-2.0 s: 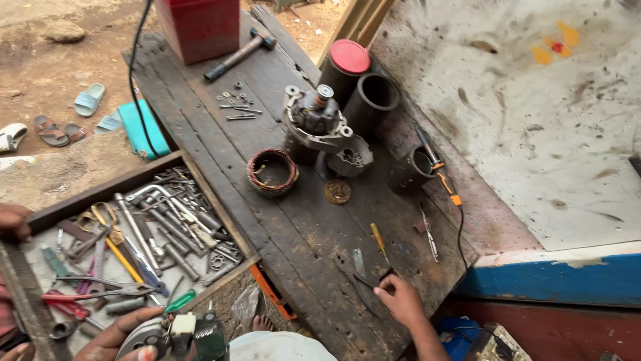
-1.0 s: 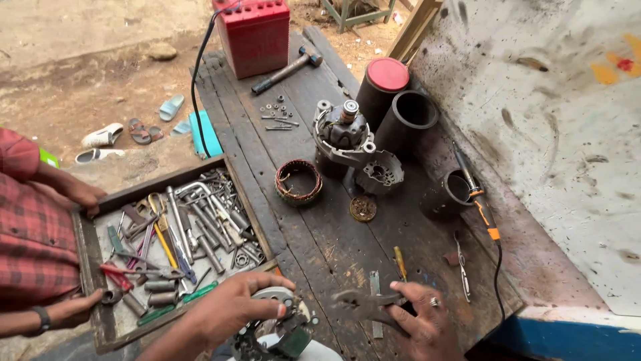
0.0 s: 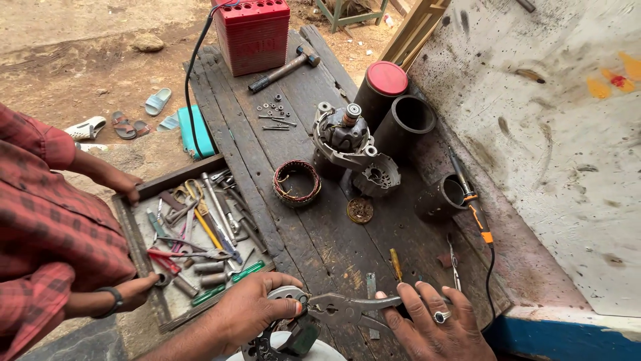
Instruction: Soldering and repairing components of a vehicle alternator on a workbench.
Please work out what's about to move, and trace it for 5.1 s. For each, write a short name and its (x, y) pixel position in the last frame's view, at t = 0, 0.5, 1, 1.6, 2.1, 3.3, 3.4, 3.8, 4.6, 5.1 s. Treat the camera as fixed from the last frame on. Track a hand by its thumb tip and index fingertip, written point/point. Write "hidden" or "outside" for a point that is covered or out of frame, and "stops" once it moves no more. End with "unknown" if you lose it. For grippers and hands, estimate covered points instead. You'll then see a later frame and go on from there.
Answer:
alternator rectifier and regulator assembly: (283, 329) (288, 327) (288, 322) (287, 307) (299, 308) (300, 310) (302, 312) (299, 314) (294, 312) (297, 317)
large steel pliers: (353, 310) (358, 315) (380, 297) (344, 288) stops
yellow-handled screwdriver: (397, 267) (397, 267) (397, 267) (397, 267) (387, 255) (364, 306) (374, 300) (372, 298) (369, 309) (372, 304)
left hand: (301, 309)/(301, 291) (303, 310)/(308, 291) (301, 309)/(308, 290) (291, 298)/(296, 286) (303, 300)/(310, 286) stops
right hand: (402, 329)/(392, 309) (405, 333)/(394, 302) (430, 322)/(421, 298) (370, 290)/(379, 285) (399, 250)/(402, 245) (372, 296)/(373, 282) (370, 289)/(362, 282) (372, 278)/(360, 265) (351, 301)/(343, 284) (375, 287)/(365, 268)

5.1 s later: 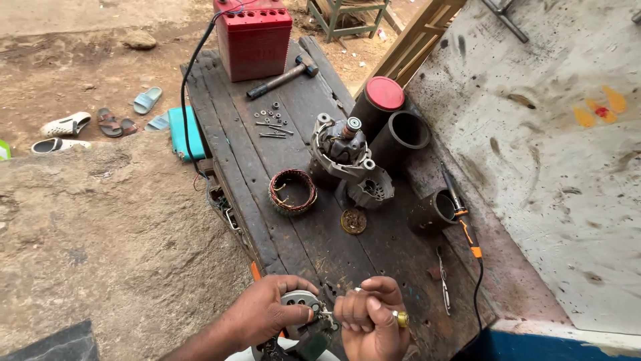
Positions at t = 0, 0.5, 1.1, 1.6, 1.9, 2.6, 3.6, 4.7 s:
yellow-handled screwdriver: (373, 317) (373, 309) (365, 306) (365, 308) (366, 318) (373, 337) (367, 320) (370, 325)
right hand: (376, 301)/(367, 282) (379, 292)/(373, 276) (372, 286)/(364, 271) (370, 289)/(360, 274) (374, 304)/(365, 289) (374, 330)/(368, 317) (365, 309)/(353, 289) (365, 323)/(348, 302)

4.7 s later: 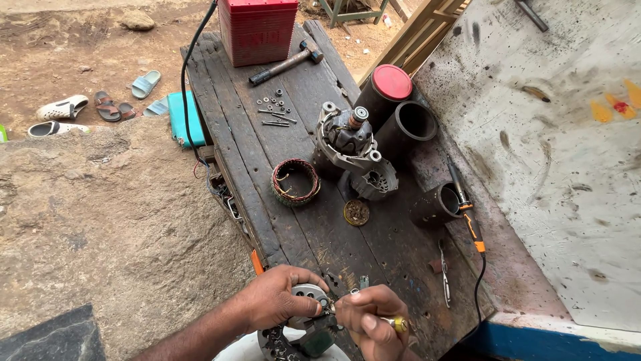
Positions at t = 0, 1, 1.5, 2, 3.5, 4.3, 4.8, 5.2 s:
alternator rectifier and regulator assembly: (302, 323) (303, 322) (304, 323) (303, 324) (290, 317) (285, 295) (274, 293) (292, 293)
yellow-handled screwdriver: (375, 320) (384, 320) (376, 323) (363, 303) (385, 273) (386, 273) (386, 273) (382, 262)
left hand: (318, 310)/(323, 296) (317, 311)/(323, 295) (319, 312)/(324, 298) (317, 315)/(324, 296) (300, 305)/(306, 288) (286, 280)/(285, 259) (278, 277)/(272, 259) (299, 283)/(296, 263)
right hand: (369, 317)/(353, 296) (386, 318)/(374, 296) (370, 316)/(356, 296) (348, 299)/(328, 287) (379, 283)/(391, 267) (354, 303)/(366, 283) (380, 293)/(387, 284) (375, 267)/(384, 254)

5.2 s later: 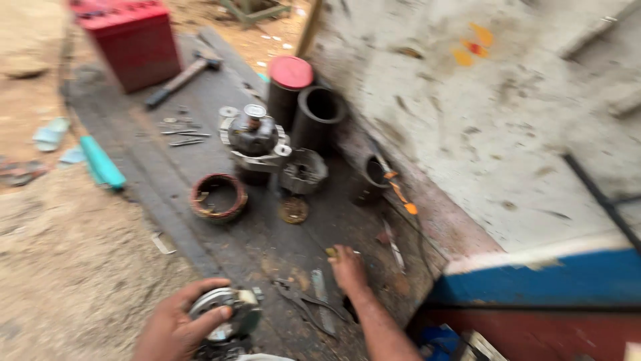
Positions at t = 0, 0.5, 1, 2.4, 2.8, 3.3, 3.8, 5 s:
alternator rectifier and regulator assembly: (224, 321) (217, 344) (219, 350) (219, 356) (220, 359) (224, 359) (220, 356) (227, 340)
yellow-handled screwdriver: (334, 255) (307, 293) (295, 298) (280, 315) (282, 306) (287, 324) (335, 284) (318, 260)
left hand: (229, 309)/(226, 288) (224, 333)/(235, 309) (227, 337)/(239, 313) (221, 342)/(233, 315) (223, 343)/(235, 316) (227, 345)/(236, 320) (224, 338)/(233, 316) (229, 321)/(239, 300)
right hand: (329, 261)/(335, 246) (326, 280)/(329, 255) (309, 282)/(313, 262) (278, 305)/(284, 290) (258, 298)/(246, 295) (263, 322)/(251, 308) (335, 279)/(325, 258) (321, 324)/(327, 312)

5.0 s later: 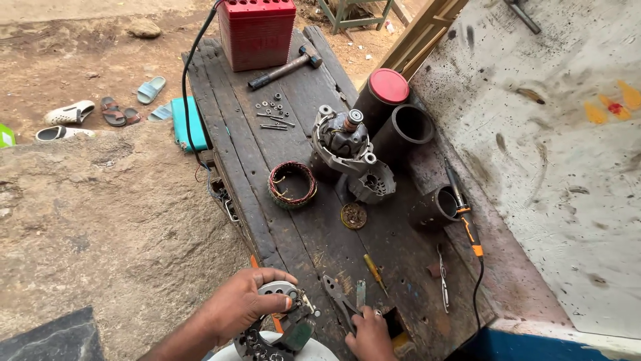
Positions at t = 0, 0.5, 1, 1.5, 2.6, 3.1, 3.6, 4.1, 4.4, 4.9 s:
large steel pliers: (343, 303) (353, 317) (347, 312) (345, 313) (353, 316) (350, 317) (351, 318) (361, 317) (369, 318) (355, 335)
left hand: (289, 304)/(297, 287) (295, 306)/(298, 289) (292, 306)/(293, 289) (292, 304)/(292, 291) (292, 310)/(297, 294) (297, 308)/(298, 295) (299, 312)/(300, 296) (294, 311)/(303, 292) (295, 317)/(307, 297) (297, 310)/(307, 292)
right hand: (349, 335)/(357, 324) (386, 328)/(379, 319) (388, 331)/(384, 318) (385, 334)/(379, 306) (398, 329)/(390, 296) (397, 334)/(387, 296) (404, 339)/(398, 314) (419, 324)/(405, 293) (420, 334)/(404, 308) (353, 348)/(360, 330)

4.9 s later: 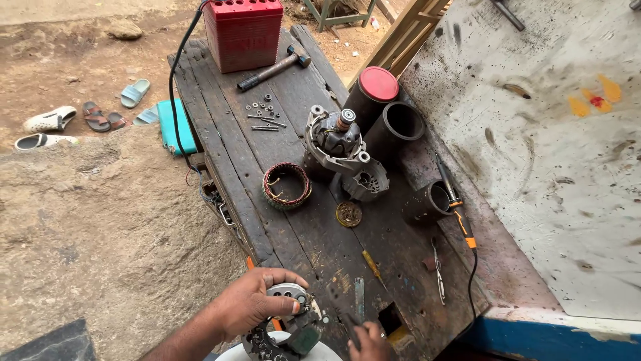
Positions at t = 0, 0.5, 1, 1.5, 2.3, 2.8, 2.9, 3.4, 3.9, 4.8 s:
alternator rectifier and regulator assembly: (285, 322) (286, 318) (291, 321) (301, 332) (303, 340) (302, 339) (302, 336) (303, 333) (301, 327) (291, 295)
large steel pliers: (353, 330) (334, 319) (347, 317) (382, 314) (381, 321) (377, 315) (381, 310) (376, 312) (373, 305) (365, 307)
left hand: (296, 307)/(305, 290) (291, 318)/(301, 294) (301, 311)/(316, 296) (321, 328)/(336, 312) (326, 338)/(340, 323) (321, 336)/(339, 322) (320, 332)/(337, 319) (321, 329)/(338, 316) (315, 322)/(334, 310) (290, 280)/(289, 262)
right hand: (351, 343)/(356, 325) (343, 345)/(347, 329) (354, 342)/(360, 344) (407, 320)/(397, 298) (413, 311)/(396, 289) (407, 299)/(393, 278) (408, 293)/(390, 272) (402, 299)/(385, 274) (393, 294)/(389, 282) (367, 349)/(357, 335)

